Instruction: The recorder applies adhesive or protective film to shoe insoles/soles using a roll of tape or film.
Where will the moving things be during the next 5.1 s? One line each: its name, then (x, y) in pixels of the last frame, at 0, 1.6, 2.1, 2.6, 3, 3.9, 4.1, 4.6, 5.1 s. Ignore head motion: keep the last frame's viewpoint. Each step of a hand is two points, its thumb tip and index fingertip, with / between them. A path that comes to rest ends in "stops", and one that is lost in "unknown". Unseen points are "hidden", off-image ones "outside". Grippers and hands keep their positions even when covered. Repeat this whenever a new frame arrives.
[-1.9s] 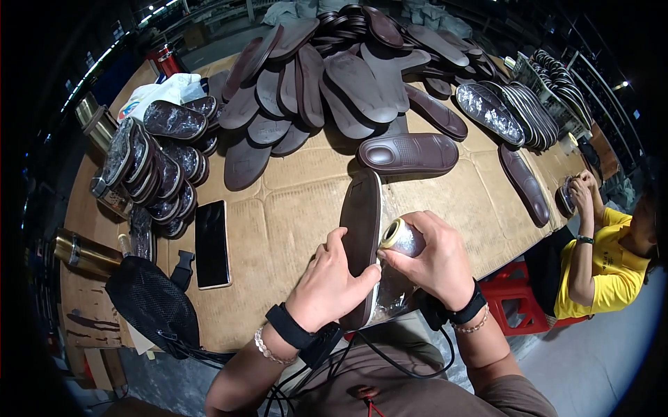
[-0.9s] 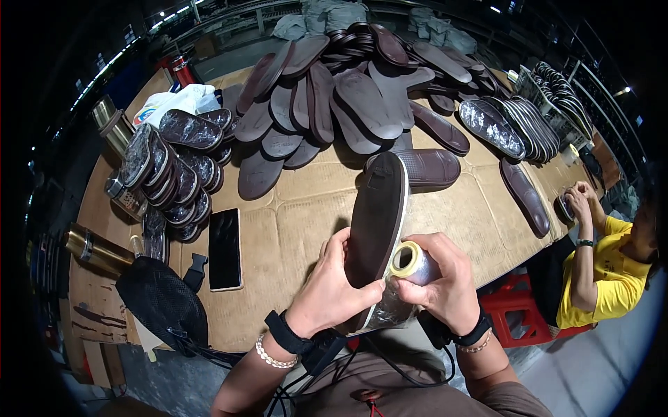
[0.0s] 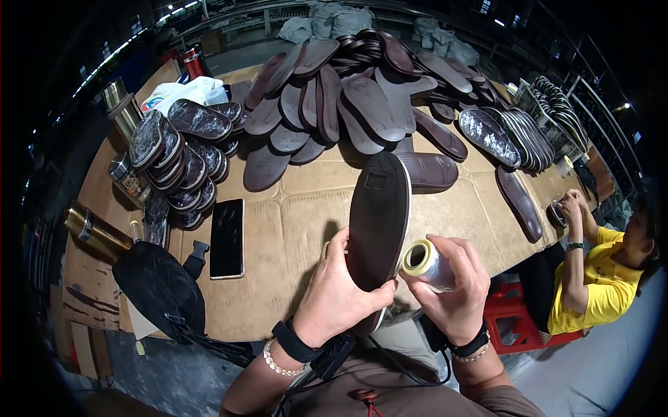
dark brown insole with clear film: (378, 236) (395, 233) (395, 248) (363, 281) (354, 245) (358, 258) (357, 258) (362, 257) (349, 263)
small roll of clear film: (429, 264) (431, 270) (425, 275) (392, 243) (360, 264) (468, 202) (466, 209) (469, 188) (469, 188)
left hand: (390, 285)/(351, 232) (405, 278)/(367, 228) (401, 282)/(371, 242) (352, 277)/(361, 288) (356, 295)/(350, 274) (348, 281)/(348, 277) (345, 280)/(342, 275) (352, 279)/(348, 275) (368, 288)/(366, 278)
right hand: (411, 280)/(431, 239) (395, 290)/(436, 240) (399, 292)/(425, 248) (373, 262)/(386, 232) (345, 288)/(358, 249) (498, 196)/(480, 187) (497, 198)/(483, 194) (378, 318)/(405, 248) (401, 292)/(396, 236)

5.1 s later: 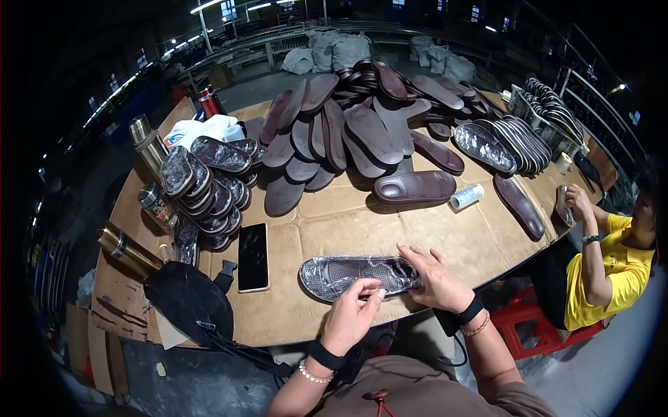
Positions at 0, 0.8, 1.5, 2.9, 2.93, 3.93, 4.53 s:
left hand: (379, 293)/(377, 286) (355, 300)/(351, 277) (306, 272)/(318, 262) outside outside (338, 309)/(300, 278) (338, 313)/(302, 283)
right hand: (411, 297)/(401, 246) (391, 304)/(402, 284) (399, 359)/(387, 348) (353, 287)/(361, 285) (353, 286)/(360, 284) (381, 270)/(378, 275) (340, 298)/(340, 295)

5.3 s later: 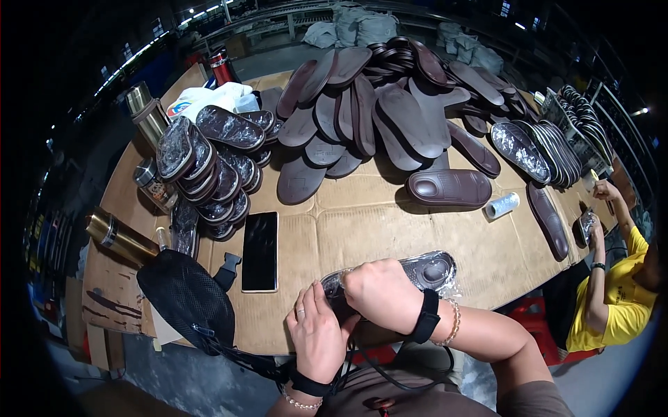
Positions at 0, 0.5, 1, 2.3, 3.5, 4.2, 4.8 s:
dark brown insole with clear film: (409, 271) (412, 270) (360, 284) (391, 284) (385, 274) (413, 271) (416, 275)
left hand: (354, 317)/(315, 285) (354, 318)/(316, 284) (354, 318)/(316, 283) (346, 312)/(309, 274) (424, 288)/(415, 279) (417, 286)/(413, 284) (418, 282)/(411, 286)
right hand: (345, 298)/(357, 286) (351, 301)/(363, 289) (356, 294)/(366, 286) (463, 263)/(462, 256) (421, 236)/(422, 235) (444, 252)/(430, 246) (435, 260)/(431, 254)

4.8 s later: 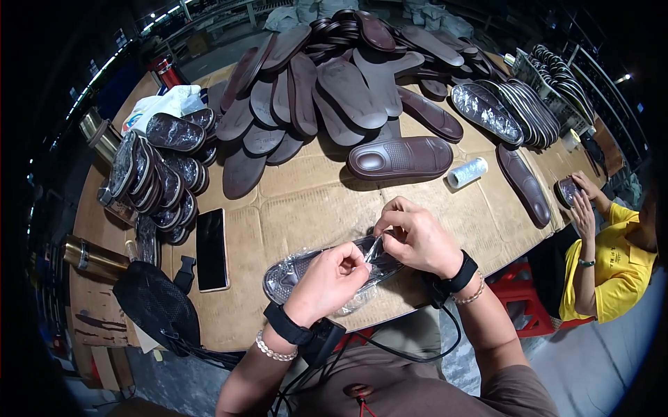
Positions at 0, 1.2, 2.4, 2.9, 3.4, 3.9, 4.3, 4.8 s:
dark brown insole with clear film: (365, 259) (353, 264) (339, 263) (339, 262) (344, 264) (344, 262) (347, 262) (337, 251)
left hand: (370, 266)/(364, 271) (349, 266)/(343, 264) (337, 269)/(325, 256) (341, 266)/(335, 253) (340, 261)/(337, 261) (339, 258)/(335, 259) (345, 259)/(339, 260) (335, 257)/(329, 258)
right hand: (386, 240)/(382, 234) (376, 266)/(373, 258) (353, 263)/(362, 253) (355, 264)/(359, 255) (354, 256)/(355, 250) (356, 238)/(358, 238) (356, 244)/(358, 240) (361, 234)/(364, 213)

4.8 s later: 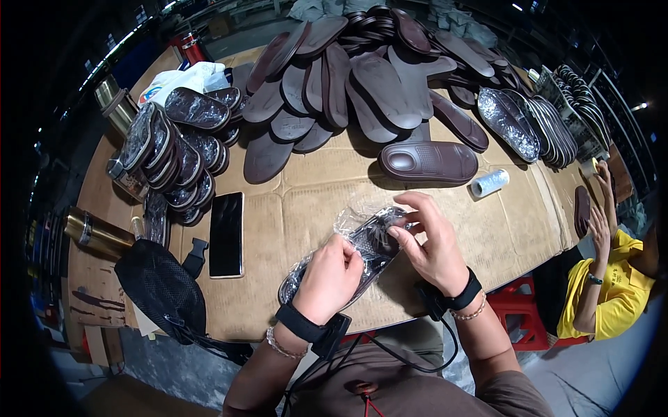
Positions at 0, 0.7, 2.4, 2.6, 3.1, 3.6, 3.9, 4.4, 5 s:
dark brown insole with clear film: (360, 248) (345, 265) (364, 262) stops
left hand: (356, 253)/(349, 254) (293, 283)/(293, 275) (308, 289)/(297, 236) (318, 307)/(313, 248) (320, 299)/(322, 268) (323, 296)/(324, 263) (324, 300)/(320, 275) (328, 284)/(325, 276) (340, 279)/(339, 266)
right hand: (389, 233)/(394, 212) (360, 271)/(366, 249) (409, 295)/(394, 276) (420, 295)/(408, 270) (395, 295)/(397, 285) (387, 292)/(390, 283) (391, 290)/(393, 285) (383, 296)/(388, 279) (398, 295)/(401, 266)

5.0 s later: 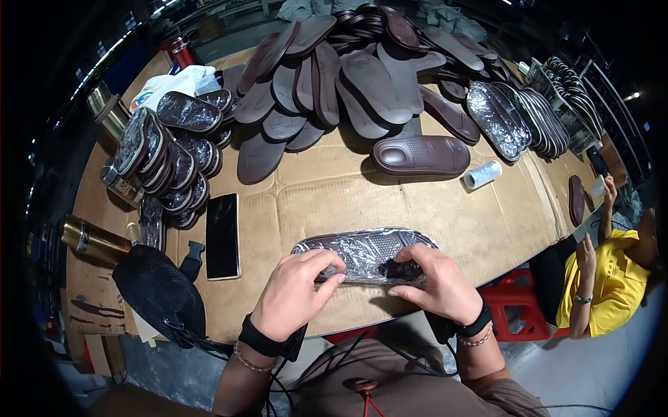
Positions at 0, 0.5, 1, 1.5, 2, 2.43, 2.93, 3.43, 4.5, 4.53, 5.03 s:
dark brown insole with clear film: (365, 256) (366, 260) (366, 260) (367, 260) (367, 259) (374, 258) (373, 260) (369, 261) (340, 259) (339, 260) (363, 254)
left hand: (337, 276)/(336, 263) (332, 270)/(327, 266) (333, 260)/(323, 260) (334, 260)/(326, 259) (327, 247)/(323, 252) (325, 249)/(318, 252) (325, 250)/(317, 252) (328, 244)/(318, 246) (309, 267)/(305, 262) (309, 266)/(304, 262) (308, 272)/(303, 271)
right hand: (395, 289)/(397, 261) (403, 301)/(411, 285) (421, 272)/(422, 273) (416, 263)/(423, 262) (415, 239)/(418, 245) (444, 270)/(417, 262) (430, 263)/(425, 260) (422, 253)/(428, 254) (342, 254)/(331, 240) (337, 252)/(329, 240) (325, 322)/(322, 262)

